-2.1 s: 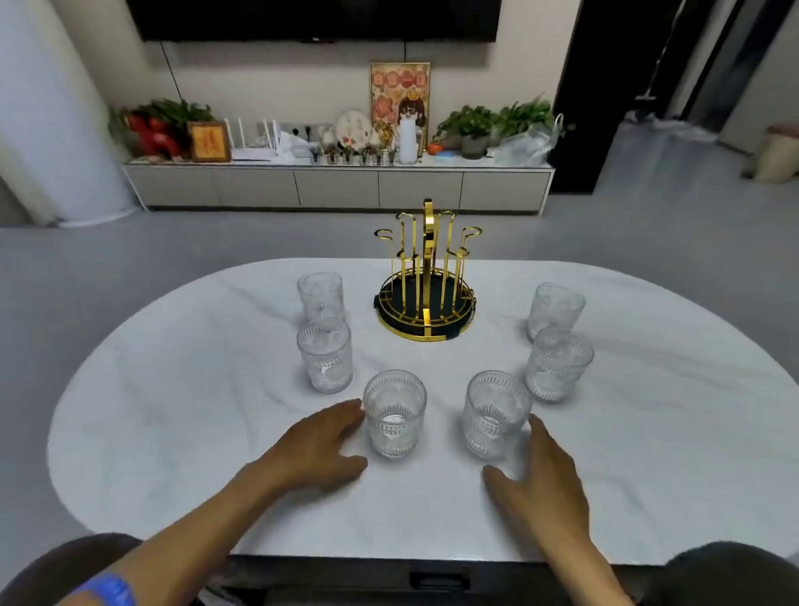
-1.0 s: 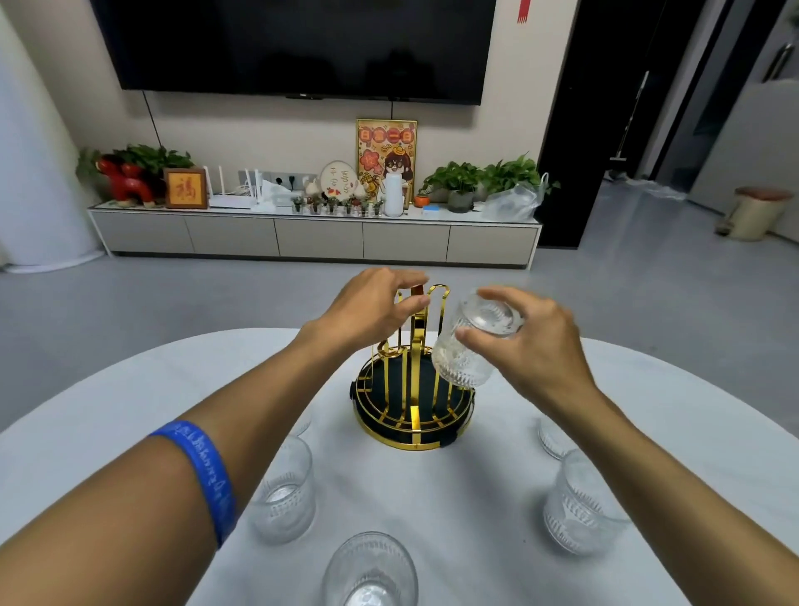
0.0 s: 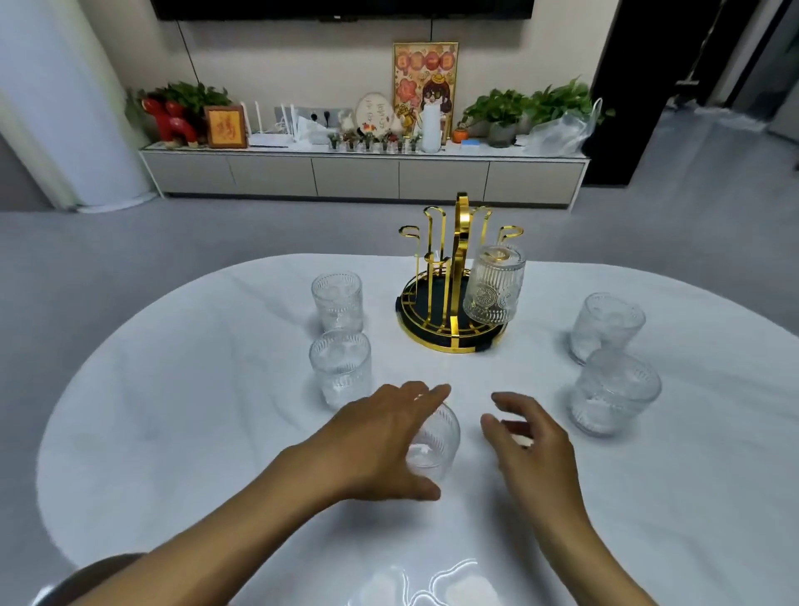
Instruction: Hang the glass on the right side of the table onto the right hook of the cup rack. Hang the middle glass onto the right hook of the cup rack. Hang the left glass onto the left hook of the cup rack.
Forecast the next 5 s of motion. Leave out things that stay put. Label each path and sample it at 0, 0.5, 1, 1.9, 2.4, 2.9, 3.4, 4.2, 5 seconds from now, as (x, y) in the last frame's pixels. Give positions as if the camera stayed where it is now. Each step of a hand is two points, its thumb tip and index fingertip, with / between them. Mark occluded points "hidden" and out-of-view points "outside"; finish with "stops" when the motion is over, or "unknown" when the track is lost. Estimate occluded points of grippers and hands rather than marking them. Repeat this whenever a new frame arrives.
clear ribbed glass: (431, 444) (521, 330) (546, 194) (516, 242) stops
clear ribbed glass: (342, 370) (342, 370) (342, 370) (342, 370) (338, 369) (357, 336) (385, 247) (431, 285) (429, 282)
left hand: (441, 486)/(454, 384) (538, 365)/(542, 272) (476, 198)/(473, 182) (466, 204)/(460, 182) (361, 394)/(329, 301) (322, 356)/(328, 319) (374, 231)/(353, 201) (452, 281)/(429, 236) (267, 313)/(281, 320)
right hand: (484, 418)/(489, 401) (554, 303)/(518, 315) (540, 194)/(558, 164) (520, 262)/(522, 215) (385, 383)/(400, 329) (359, 338)/(387, 314) (465, 195)/(463, 183) (479, 210)/(457, 204) (317, 317)/(344, 266)

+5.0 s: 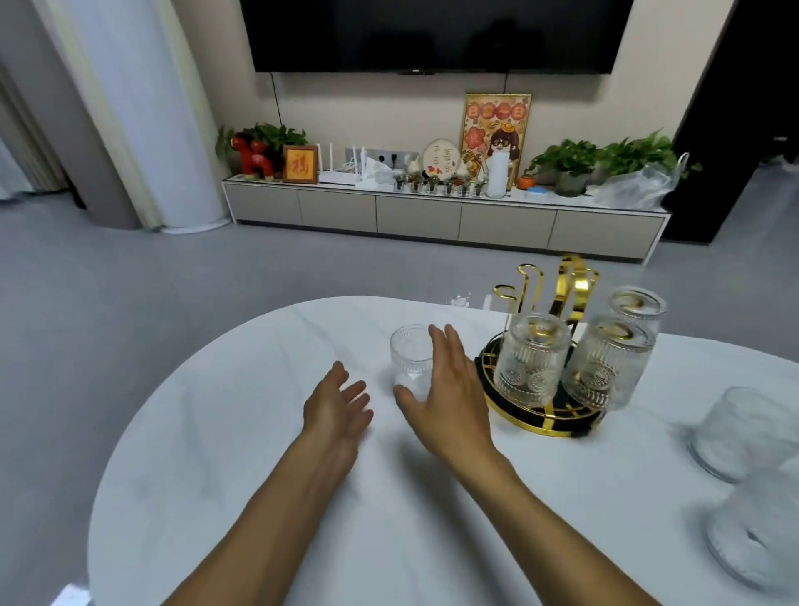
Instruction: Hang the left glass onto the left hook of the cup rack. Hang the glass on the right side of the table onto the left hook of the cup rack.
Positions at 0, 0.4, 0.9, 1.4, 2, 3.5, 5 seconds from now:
clear ribbed glass: (413, 360) (402, 361) (459, 266) (498, 275) (492, 313) (526, 316) (526, 316)
clear ribbed glass: (762, 530) (762, 530) (762, 530) (762, 530) (762, 530) (680, 430) (537, 282)
left hand: (344, 367)/(356, 374) (381, 351)/(393, 370) (440, 253)/(434, 256) (527, 272)/(482, 235) (515, 316)/(488, 273) (626, 441)/(600, 397) (539, 284)/(521, 242)
right hand: (400, 380)/(433, 324) (391, 354)/(432, 312) (546, 243)/(557, 221) (571, 266)/(571, 267) (573, 264)/(572, 266) (735, 442)/(703, 386) (577, 265)/(571, 265)

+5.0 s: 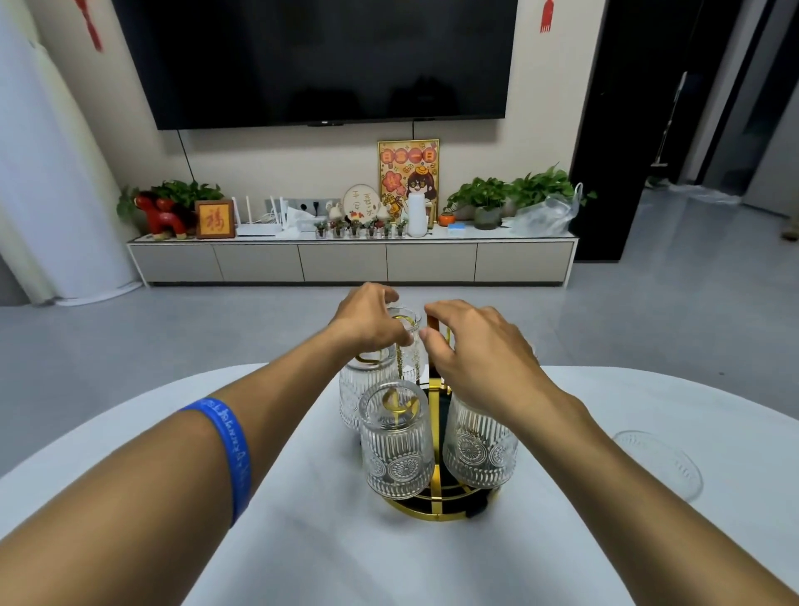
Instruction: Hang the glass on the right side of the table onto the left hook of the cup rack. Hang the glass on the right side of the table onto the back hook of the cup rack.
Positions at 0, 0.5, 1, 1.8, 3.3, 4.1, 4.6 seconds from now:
clear ribbed glass: (657, 467) (657, 467) (657, 467) (581, 475) (496, 255) (462, 312) (463, 336)
left hand: (412, 338)/(394, 292) (408, 353)/(377, 305) (390, 339)/(368, 307) (594, 551)/(526, 356) (444, 339)/(437, 302) stops
right hand: (426, 322)/(429, 318) (429, 330)/(432, 306) (600, 419)/(615, 371) (598, 468)/(616, 342) (479, 234)/(517, 209) (443, 321)/(463, 292) (447, 352)/(477, 311)

